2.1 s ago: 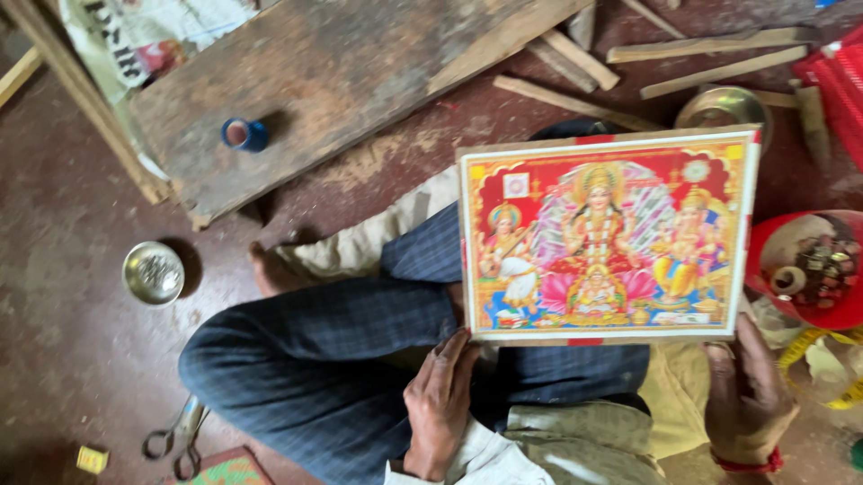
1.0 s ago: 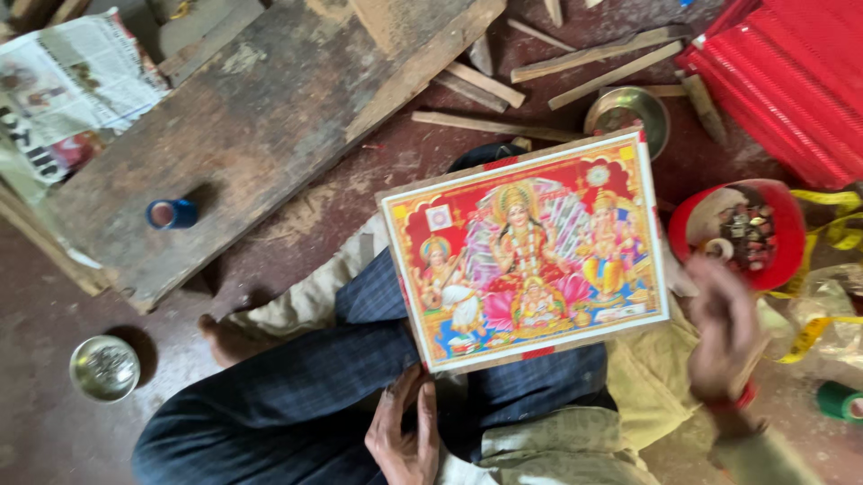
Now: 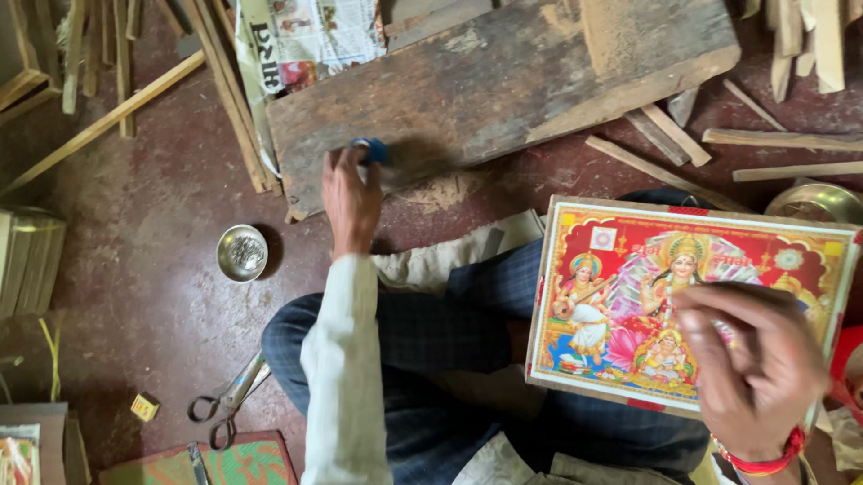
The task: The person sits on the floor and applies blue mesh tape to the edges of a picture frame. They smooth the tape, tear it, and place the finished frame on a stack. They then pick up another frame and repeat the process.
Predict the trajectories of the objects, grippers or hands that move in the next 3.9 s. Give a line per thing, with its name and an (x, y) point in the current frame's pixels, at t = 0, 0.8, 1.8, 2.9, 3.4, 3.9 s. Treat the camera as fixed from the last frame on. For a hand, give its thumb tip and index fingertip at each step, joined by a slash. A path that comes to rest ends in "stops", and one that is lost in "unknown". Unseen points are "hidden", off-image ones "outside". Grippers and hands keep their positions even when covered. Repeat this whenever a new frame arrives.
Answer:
blue mesh tape roll: (368, 152) (618, 317) (507, 175) (504, 180) stops
left hand: (380, 164)/(369, 147) (632, 353)/(621, 326) (529, 189)/(509, 185) (538, 192)/(508, 187) stops
right hand: (693, 315)/(704, 290) (644, 324)/(637, 309) outside outside outside outside

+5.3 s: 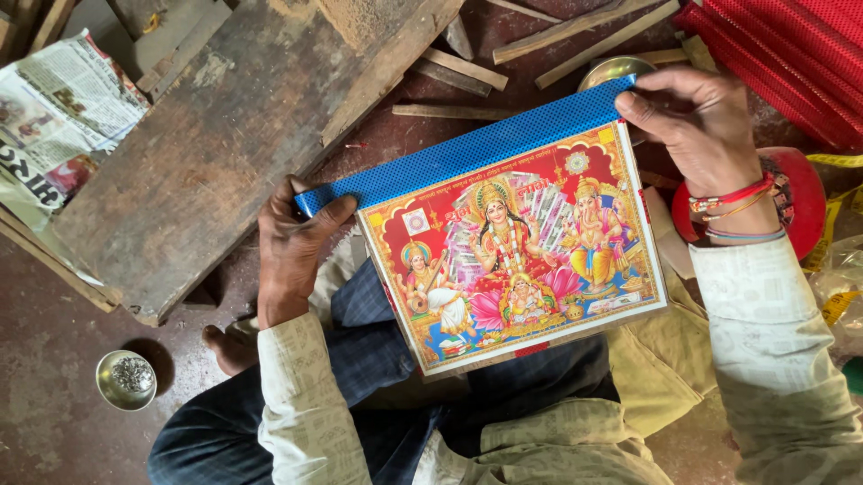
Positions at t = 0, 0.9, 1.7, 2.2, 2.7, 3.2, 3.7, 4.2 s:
framed picture of deities: (510, 245) (506, 245) (514, 251) (515, 252) (496, 260) stops
blue mesh tape roll: (309, 203) (320, 206) (333, 210) (337, 208) (330, 197) (329, 198) (333, 198) (345, 193)
left hand: (348, 202)/(319, 201) (341, 207)/(320, 203) (350, 210)/(333, 211) (350, 210)/(337, 210) (347, 202)/(333, 202) (343, 199)/(331, 186) (353, 199)/(336, 198) (362, 196)/(347, 193)
right hand: (626, 101)/(631, 86) (623, 107)/(601, 98) (607, 116)/(593, 117) (610, 110)/(600, 108) (297, 159)/(293, 100) (301, 157)/(307, 101) (614, 10)/outside (509, 29)/(506, 12)

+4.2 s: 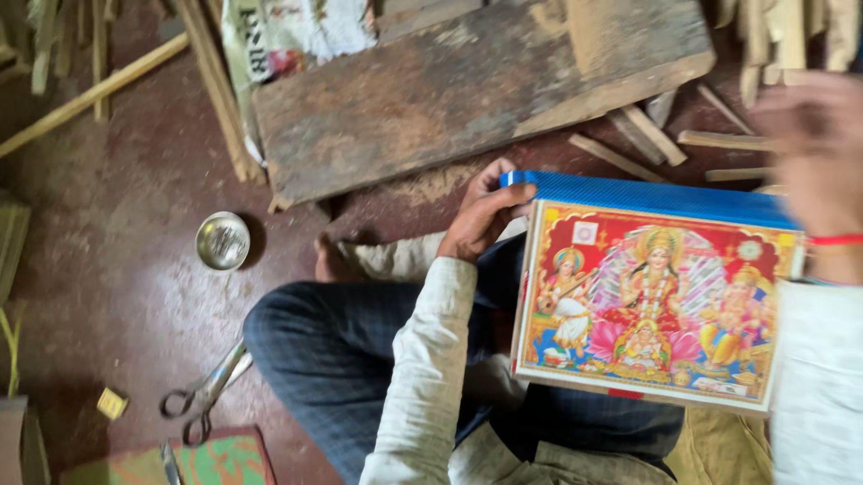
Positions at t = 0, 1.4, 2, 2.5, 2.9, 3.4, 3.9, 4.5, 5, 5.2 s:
blue mesh tape roll: (512, 181) (477, 167) (487, 170) (485, 168) (487, 168) (491, 167) (498, 139) (475, 179) (384, 140) (394, 130)
small flat metal blade: hidden hidden hidden (426, 204) (511, 182) (510, 186) hidden hidden (474, 224) (474, 224)
left hand: (526, 190)/(513, 182) (504, 180)/(481, 146) (488, 233)/(470, 227) (426, 205)/(388, 190) (526, 183)/(510, 169) (528, 197)/(523, 173) (481, 227)/(484, 200) (486, 197)/(476, 162) (396, 152)/(379, 136) (428, 154)/(407, 147)
right hand: (768, 112)/(765, 98) (523, 183)/(493, 139) (508, 184)/(477, 130) (507, 186)/(475, 123) (508, 187)/(473, 119) (510, 187)/(478, 117) (508, 157)/(480, 76) (494, 195)/(456, 124) (730, 156)/(763, 91) (849, 211)/outside

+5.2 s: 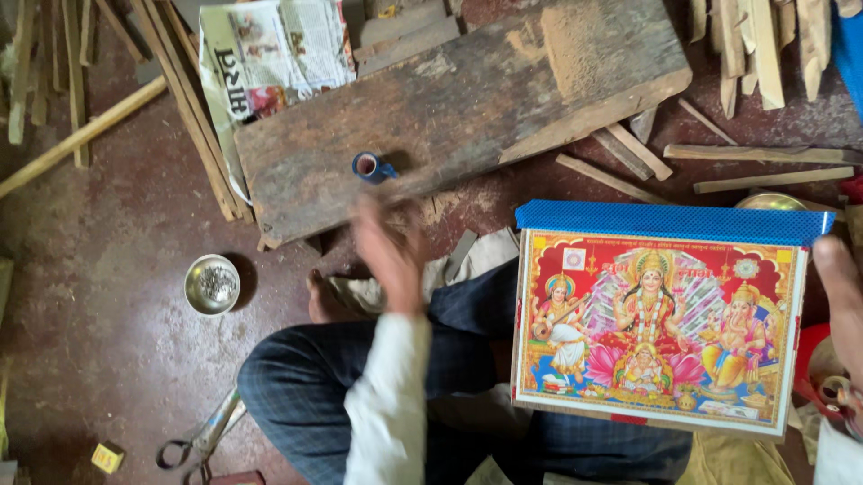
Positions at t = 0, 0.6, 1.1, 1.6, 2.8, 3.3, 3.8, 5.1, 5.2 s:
framed picture of deities: (661, 323) (648, 329) (650, 316) (662, 327) (656, 428) (636, 441) (644, 443) (666, 438) (673, 438)
left hand: (408, 192)/(386, 186) (509, 225)/(515, 232) (514, 218)/(519, 218) (534, 225)/(530, 221) (480, 390)/(449, 351) (462, 417)/(440, 371) (489, 436)/(497, 414) (543, 456)/(567, 395) (560, 456)/(574, 385)
right hand: (812, 233)/(826, 212) (765, 274)/(762, 259) (783, 245)/(756, 234) (758, 249)/(738, 235) (782, 383)/(792, 359) unknown

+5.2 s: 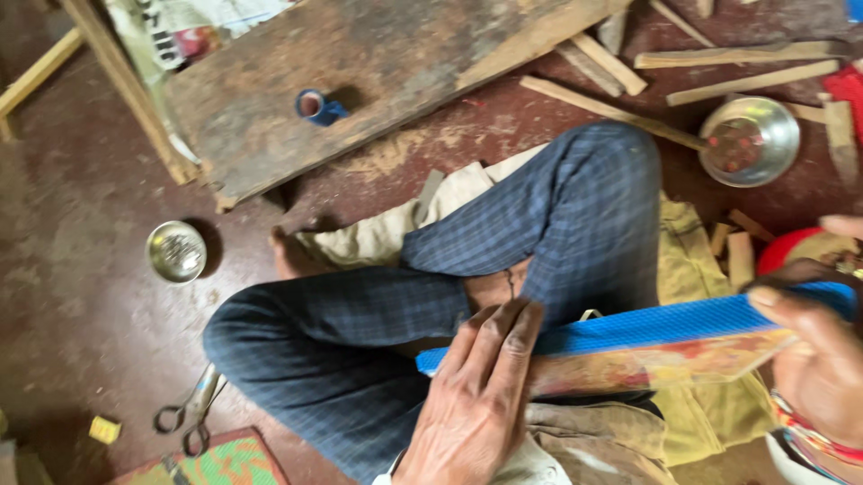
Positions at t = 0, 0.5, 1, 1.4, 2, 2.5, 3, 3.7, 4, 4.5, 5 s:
framed picture of deities: (641, 346) (623, 350) (627, 347) (632, 342) (627, 340) (636, 350) (642, 345) (634, 356) (634, 360) (642, 354) (645, 354)
small flat metal blade: (427, 195) (427, 195) (474, 263) (543, 363) (529, 376) (522, 381) (536, 421) (530, 362) (445, 265) (346, 151) (346, 151)
left hand: (521, 374)/(530, 303) (401, 214)/(396, 204) (368, 201)/(368, 200) (566, 356)/(560, 341) (577, 342)/(569, 336) (560, 340)/(548, 339) (597, 354)/(582, 360) (581, 332)/(570, 344) (432, 253)/(406, 236) (528, 384)/(511, 346) (527, 379)/(518, 329)
right hand: (787, 304)/(809, 266) (775, 305)/(772, 289) (780, 304)/(803, 264) (763, 296)/(788, 274) (741, 307)/(743, 315) (739, 316)/(743, 316) (740, 323)/(755, 321) (730, 347)/(727, 343) (745, 333)/(740, 333) (774, 322)/(778, 318) (777, 323)/(775, 333)

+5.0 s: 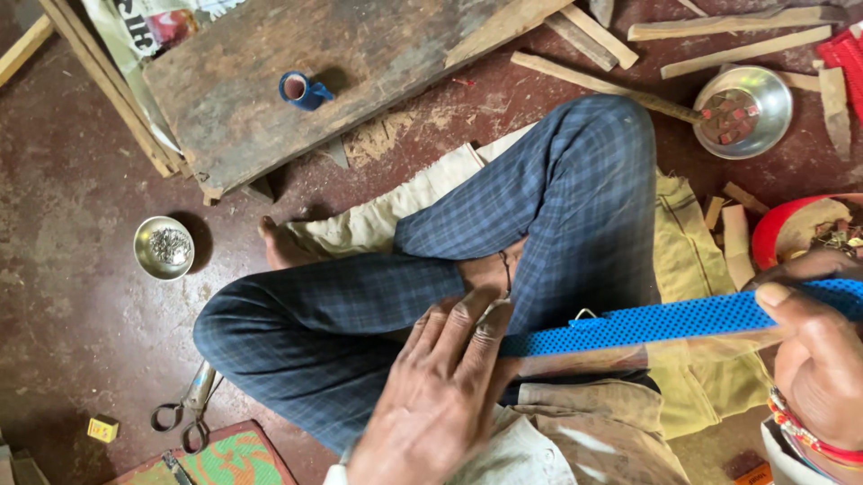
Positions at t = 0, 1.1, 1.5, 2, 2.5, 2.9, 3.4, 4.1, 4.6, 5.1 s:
framed picture of deities: (641, 337) (615, 335) (632, 335) (634, 317) (633, 316) (616, 322) (622, 317) (636, 330) (572, 338) (599, 345)
left hand: (514, 365)/(502, 316) (574, 412)/(548, 334) (622, 352)/(614, 305) (624, 339)/(612, 269) (660, 329)/(643, 286) (669, 332)/(646, 291) (657, 324)/(640, 276) (772, 332)/(840, 288) (714, 345)/(771, 281) (693, 345)/(730, 202)
right hand: (773, 300)/(772, 311) (745, 294)/(831, 203) (748, 294)/(833, 206) (723, 267)/(836, 202) (758, 275)/(857, 216) (790, 268)/(850, 196) (752, 308)/(799, 255) (754, 307)/(750, 264) (777, 311)/(746, 299) (719, 332)/(710, 289)

